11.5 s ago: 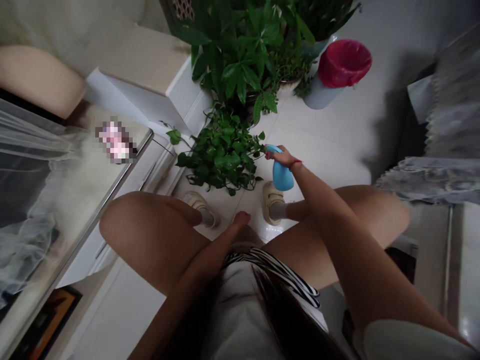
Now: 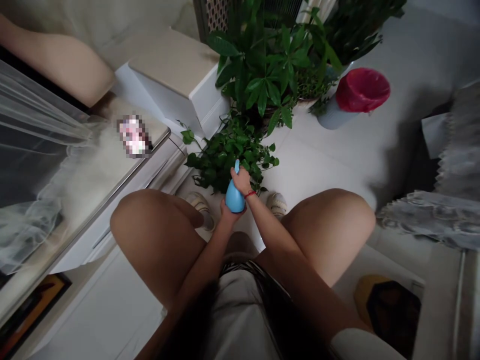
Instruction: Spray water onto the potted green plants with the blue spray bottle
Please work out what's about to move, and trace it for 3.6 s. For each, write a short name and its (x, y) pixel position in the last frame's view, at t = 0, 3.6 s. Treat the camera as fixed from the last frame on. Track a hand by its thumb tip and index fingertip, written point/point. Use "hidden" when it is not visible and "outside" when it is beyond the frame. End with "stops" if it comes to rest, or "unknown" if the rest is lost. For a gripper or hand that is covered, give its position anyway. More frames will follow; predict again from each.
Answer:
right hand: (230, 168)/(233, 171) (239, 172)/(239, 175)

